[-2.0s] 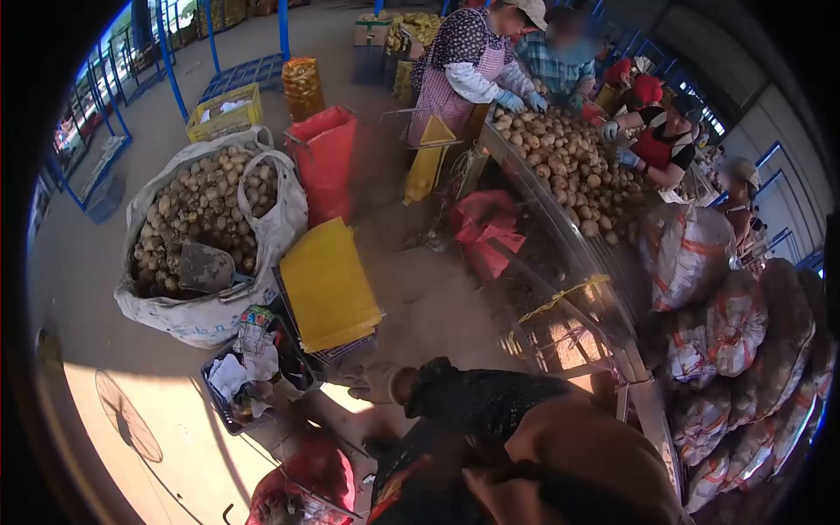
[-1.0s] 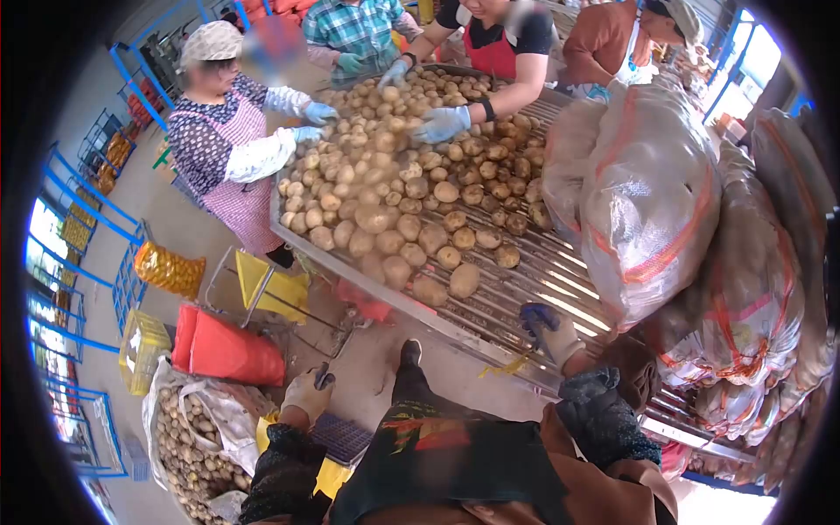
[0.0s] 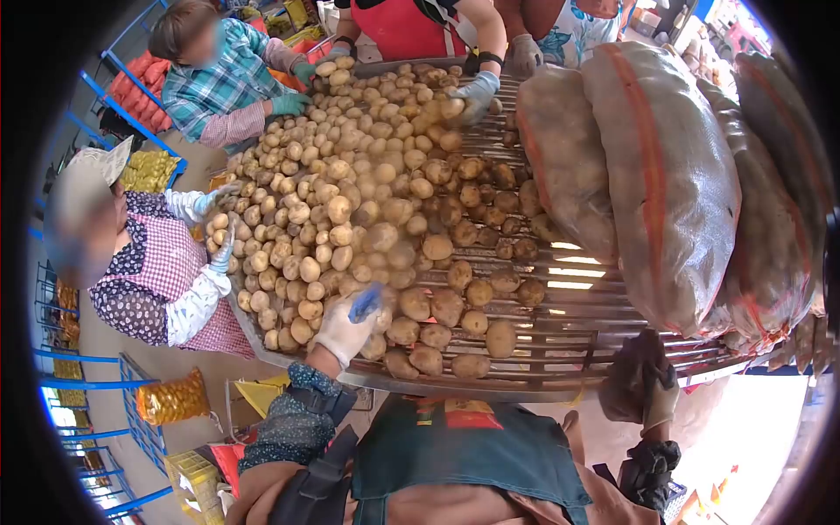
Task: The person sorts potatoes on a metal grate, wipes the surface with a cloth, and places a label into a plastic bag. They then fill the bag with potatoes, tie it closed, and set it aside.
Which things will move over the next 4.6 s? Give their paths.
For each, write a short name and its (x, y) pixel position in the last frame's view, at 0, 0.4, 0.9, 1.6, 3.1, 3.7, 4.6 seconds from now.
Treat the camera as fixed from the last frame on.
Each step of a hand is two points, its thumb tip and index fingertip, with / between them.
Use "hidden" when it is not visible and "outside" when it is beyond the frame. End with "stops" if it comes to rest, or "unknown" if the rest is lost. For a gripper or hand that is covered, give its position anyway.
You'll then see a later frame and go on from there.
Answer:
brown wiping cloth: (635, 374) (513, 258) (493, 137) (453, 200) (366, 246) (372, 250) (370, 199)
left hand: (373, 311)/(374, 293) (312, 294)/(315, 274) (313, 276)/(316, 255) (314, 275)/(318, 256) (304, 284)/(305, 268) (296, 304)/(295, 285) (287, 312)/(284, 294)
right hand: (648, 365)/(656, 354) (511, 264)/(520, 226) (472, 150)/(486, 128) (440, 221)/(436, 193) (381, 265)/(368, 241) (381, 271)/(377, 253) (385, 198)/(390, 185)

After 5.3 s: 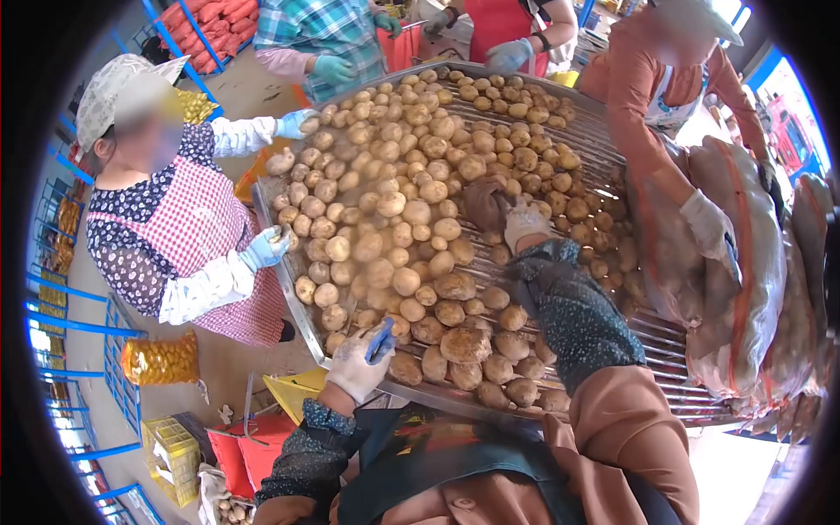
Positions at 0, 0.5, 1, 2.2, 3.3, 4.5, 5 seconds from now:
brown wiping cloth: (486, 202) (592, 316) (654, 360) (698, 411) stops
knife with yellow cord: hidden hidden hidden hidden hidden (681, 429) (737, 432)
left hand: (391, 351)/(388, 325) (445, 325)/(449, 300) (629, 395)/(647, 379) (684, 405)/(683, 400) (520, 448)/(525, 435) (680, 424)/(690, 413) (734, 394)/(737, 381)
right hand: (513, 227)/(515, 213) (616, 317)/(620, 307) (644, 376)/(646, 364) (681, 452)/(681, 448) (569, 420)/(573, 412) (680, 445)/(687, 424) (730, 447)/(723, 440)

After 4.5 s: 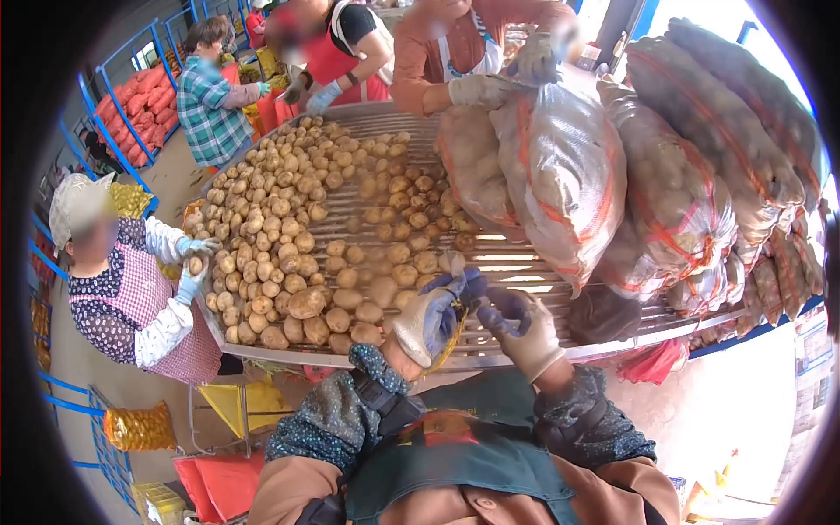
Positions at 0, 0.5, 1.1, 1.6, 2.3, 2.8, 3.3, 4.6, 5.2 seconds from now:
knife with yellow cord: (470, 295) (612, 292) (657, 187) (543, 104) (512, 137) (499, 154) (509, 171) (577, 287) (587, 308)
white woven sack with orange stripes: (562, 177) (562, 177) (562, 177) (562, 177) (565, 149) (564, 145) (561, 144) (567, 163) (567, 163)
left hand: (449, 284)/(470, 274) (510, 228)/(520, 218) (513, 126)/(529, 103) (498, 141)/(506, 137) (473, 155)/(489, 153) (469, 163)/(484, 163) (477, 184)/(494, 178) (482, 204)/(489, 197) (479, 211)/(484, 197)
right hand: (484, 316)/(494, 294) (612, 312)/(595, 309) (671, 198)/(665, 202) (555, 105)/(558, 104) (522, 138)/(521, 142) (502, 165)/(512, 164) (520, 175)/(523, 172) (594, 323)/(591, 315) (584, 332)/(590, 324)

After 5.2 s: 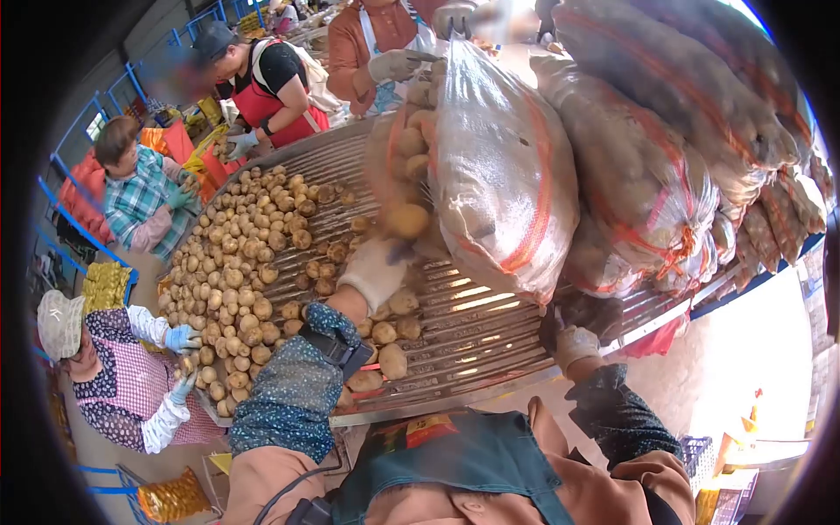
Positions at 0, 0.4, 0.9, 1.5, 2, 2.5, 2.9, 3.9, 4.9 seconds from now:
white woven sack with orange stripes: (499, 177) (499, 177) (485, 164) (484, 157) (482, 158) (454, 140) (407, 152) (232, 216) (191, 239)
left hand: (400, 261)/(404, 241) (448, 187)/(432, 162) (464, 198)/(454, 197) (455, 209)/(452, 188) (438, 209)/(443, 187) (400, 218)/(420, 207) (301, 228)/(340, 205) (226, 312)/(226, 283) (195, 337)/(180, 317)
right hand: (557, 348)/(564, 336) (537, 310)/(544, 278) (528, 292)/(531, 276) (544, 291)/(534, 289) (558, 281)/(534, 288) (536, 291)/(535, 292) (512, 309)/(529, 295) (283, 244)/(296, 257) (148, 335)/(149, 326)

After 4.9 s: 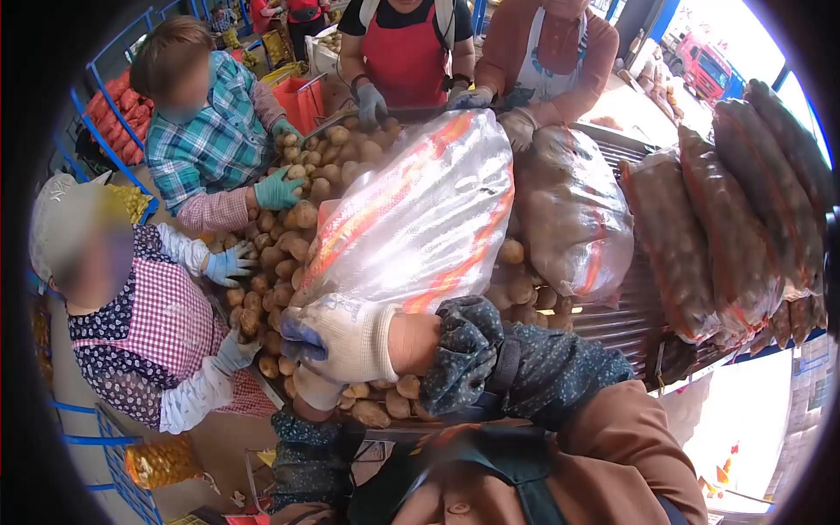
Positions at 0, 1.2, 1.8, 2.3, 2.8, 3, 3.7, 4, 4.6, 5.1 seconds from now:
white woven sack with orange stripes: (413, 217) (410, 192) (581, 241) (519, 316) (512, 302) (504, 314) (529, 313) (513, 312) (395, 442) outside
crumpled white paper with red stamp: hidden hidden hidden (424, 237) (454, 235) (448, 240) (371, 412) (384, 475) outside outside
left hand: (343, 342)/(321, 312) (252, 206)/(267, 194) (428, 405)/(426, 379) (481, 371)/(471, 347) (497, 363)/(486, 354) (427, 290)/(404, 276) (399, 475)/(386, 462) outside outside outside
right hand: (305, 356)/(298, 337) (513, 343)/(510, 340) (616, 215)/(608, 192) (569, 339)/(555, 322) (508, 357)/(507, 348) (507, 372)/(502, 362) (549, 321)/(542, 295) (537, 328)/(526, 306) (450, 430)/(429, 413) outside

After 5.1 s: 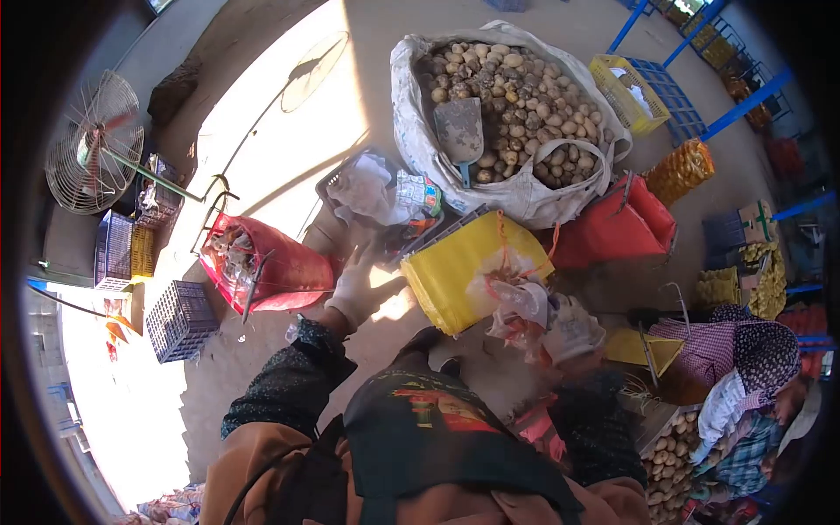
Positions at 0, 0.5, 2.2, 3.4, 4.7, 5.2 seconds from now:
white woven sack with orange stripes: (538, 315) (365, 270) (270, 274) (222, 274) hidden hidden
left hand: (404, 285)/(385, 233) (356, 289)/(345, 259) (230, 304)/(230, 305) (280, 309)/(283, 293) (575, 494)/(581, 494) outside
right hand: (550, 334)/(563, 309) (371, 258)/(381, 220) (248, 276)/(255, 267) (411, 397)/(417, 381) outside outside

